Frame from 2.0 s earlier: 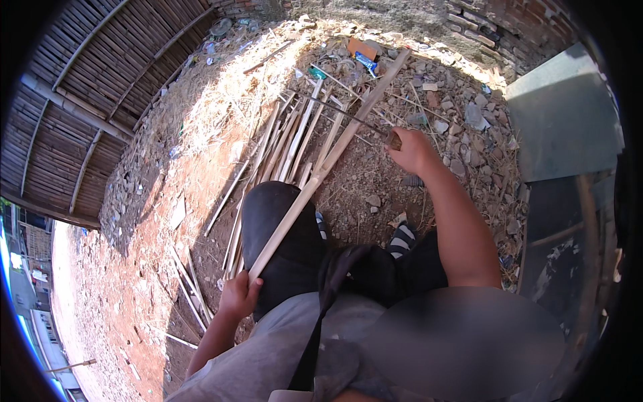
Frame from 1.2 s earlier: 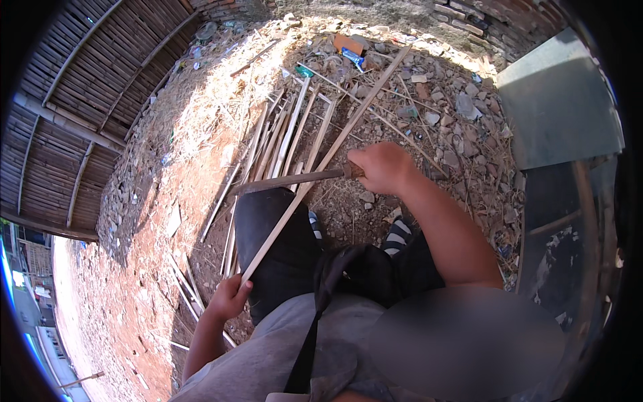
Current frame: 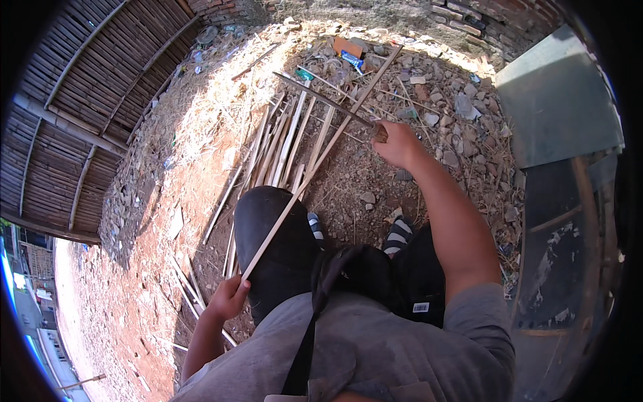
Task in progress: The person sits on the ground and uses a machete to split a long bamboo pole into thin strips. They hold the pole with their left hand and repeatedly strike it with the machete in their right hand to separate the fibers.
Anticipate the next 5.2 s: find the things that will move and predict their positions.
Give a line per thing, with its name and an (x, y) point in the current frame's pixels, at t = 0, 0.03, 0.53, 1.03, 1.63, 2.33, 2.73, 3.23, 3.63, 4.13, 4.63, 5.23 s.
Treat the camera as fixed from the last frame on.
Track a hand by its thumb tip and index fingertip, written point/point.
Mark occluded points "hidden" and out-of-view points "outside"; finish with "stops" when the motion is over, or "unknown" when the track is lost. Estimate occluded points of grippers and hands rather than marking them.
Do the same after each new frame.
machete with wooden handle: (334, 105) (332, 106) (335, 104) (323, 113) (306, 144) (301, 165) (296, 195) (298, 185) (300, 155) (296, 174) (294, 173) (303, 177)
right hand: (372, 145)/(373, 133) (373, 143)/(375, 131) (375, 142)/(378, 133) (369, 149)/(369, 137) (365, 161)/(363, 151) (366, 166)/(364, 153) (355, 179)/(354, 168) (359, 177)/(353, 163) (359, 167)/(360, 156) (361, 171)/(359, 161) (360, 171)/(360, 159) (365, 168)/(363, 156)

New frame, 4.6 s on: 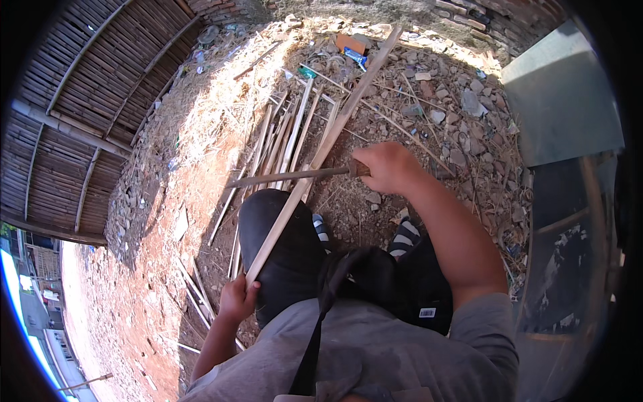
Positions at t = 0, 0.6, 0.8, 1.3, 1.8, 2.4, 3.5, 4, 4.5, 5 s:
machete with wooden handle: (299, 175) (310, 179) (359, 95) (346, 108) (327, 142) (329, 156) (336, 117) (322, 125) (319, 130) (307, 160)
long flat bamboo strip: (318, 159) (320, 164) (321, 168) (319, 166) (308, 180) (298, 211) (300, 189) (298, 190) (296, 193) (293, 192)
left hand: (259, 283)/(245, 289) (258, 284)/(243, 289) (257, 281)/(242, 287) (254, 280)/(241, 289) (239, 298)/(226, 302) (253, 267)/(238, 265) (256, 270)/(243, 277) (255, 271)/(242, 278) (245, 273)/(241, 284) (241, 270)/(242, 289)
right hand: (368, 174)/(369, 161) (373, 170)/(371, 158) (397, 137)/(400, 127) (386, 149)/(387, 138) (395, 157)/(389, 143) (396, 162)/(393, 153) (385, 152)/(388, 142) (380, 154)/(381, 142) (381, 154)/(380, 136) (373, 166)/(371, 153)

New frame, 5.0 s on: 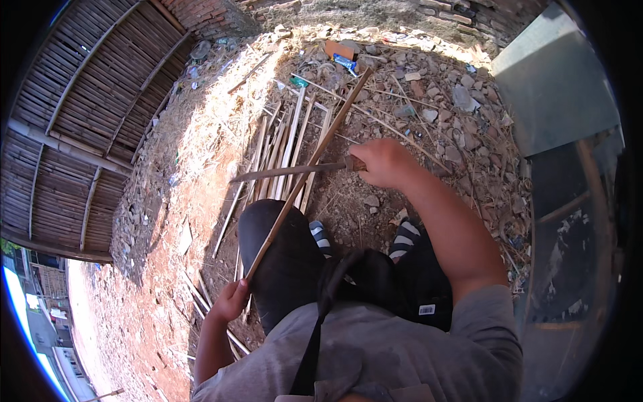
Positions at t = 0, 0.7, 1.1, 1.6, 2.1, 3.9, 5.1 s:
machete with wooden handle: (299, 169) (328, 119) (313, 149) (319, 145) (309, 178) (307, 181) (306, 186)
right hand: (364, 170)/(361, 157) (381, 147)/(381, 135) (374, 157)/(373, 145) (382, 151)/(380, 137) (376, 161)/(374, 152) (374, 167)/(369, 155) (366, 171)/(362, 160)

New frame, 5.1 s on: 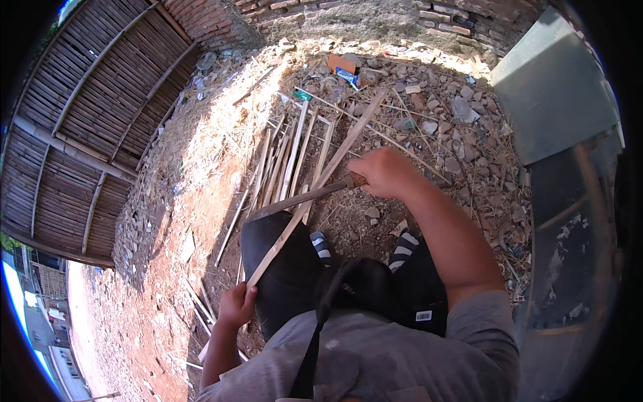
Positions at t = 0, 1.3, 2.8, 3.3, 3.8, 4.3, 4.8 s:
machete with wooden handle: (307, 196) (350, 115) (328, 132) (338, 120) (325, 147) (303, 184) (334, 127)
right hand: (366, 182)/(362, 171) (391, 152)/(391, 139) (384, 157)/(383, 145) (388, 152)/(388, 139) (383, 163)/(383, 152) (367, 182)/(362, 170) (386, 155)/(387, 142)

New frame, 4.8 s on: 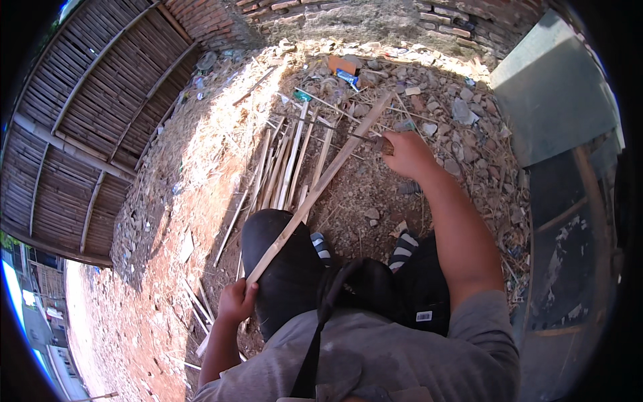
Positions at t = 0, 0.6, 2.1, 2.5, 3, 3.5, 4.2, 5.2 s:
machete with wooden handle: (335, 129) (352, 116) (301, 209) (340, 119) (337, 121) (294, 196) (338, 117) (298, 205)
right hand: (386, 156)/(387, 144) (400, 148)/(400, 137) (361, 190)/(357, 179) (388, 154)/(389, 143) (383, 156)/(383, 144) (356, 193)/(353, 183) (382, 154)/(383, 145) (361, 197)/(357, 185)

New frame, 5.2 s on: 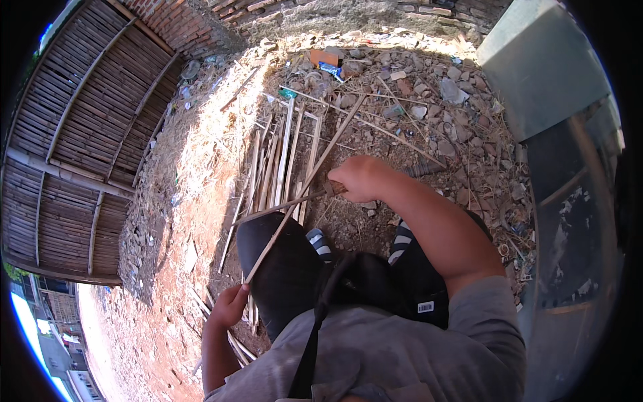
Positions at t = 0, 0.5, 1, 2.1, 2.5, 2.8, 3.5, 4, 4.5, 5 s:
machete with wooden handle: (289, 204) (297, 161) (335, 106) (290, 172) (296, 142) (286, 173) (285, 175) (282, 199) (317, 115) (311, 123)
long flat bamboo strip: (287, 216) (291, 213) (292, 210) (286, 210) (285, 207) (285, 208) (281, 207) stops
right hand: (352, 189)/(347, 178) (359, 171)/(355, 160) (381, 137)/(382, 123) (351, 168)/(349, 157) (356, 161)/(354, 148) (353, 169)/(349, 158) (346, 172)/(346, 161) (343, 189)/(339, 177) (365, 147)/(366, 134) (364, 151)/(362, 137)

